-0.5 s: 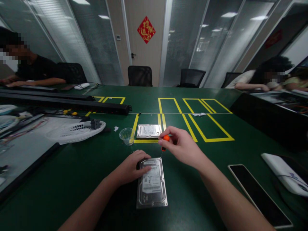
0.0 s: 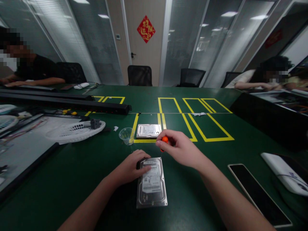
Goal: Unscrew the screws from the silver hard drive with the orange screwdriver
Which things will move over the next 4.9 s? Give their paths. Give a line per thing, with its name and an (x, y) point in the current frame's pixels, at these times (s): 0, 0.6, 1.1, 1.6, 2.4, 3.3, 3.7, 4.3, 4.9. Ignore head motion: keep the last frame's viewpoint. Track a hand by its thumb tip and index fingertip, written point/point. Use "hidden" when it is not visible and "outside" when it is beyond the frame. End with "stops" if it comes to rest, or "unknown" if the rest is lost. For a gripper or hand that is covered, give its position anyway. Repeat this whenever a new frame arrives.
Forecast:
right hand: (156, 143)/(157, 145) (156, 145)/(159, 144) (157, 139)/(156, 144) (158, 141)/(159, 141) (159, 138)/(155, 139) (158, 140)/(155, 140) (157, 143)/(158, 143) (159, 137)/(156, 143) (158, 140)/(158, 144)

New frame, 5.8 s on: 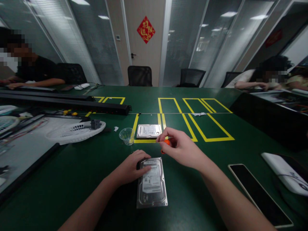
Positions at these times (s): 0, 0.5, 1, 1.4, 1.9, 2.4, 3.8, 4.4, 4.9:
right hand: (159, 145)/(159, 144) (159, 139)/(155, 144) (158, 145)/(159, 146) (159, 145)/(159, 147) (159, 139)/(156, 144) (158, 145)/(159, 146) (153, 148)/(153, 150) (155, 145)/(154, 147) (158, 138)/(156, 145)

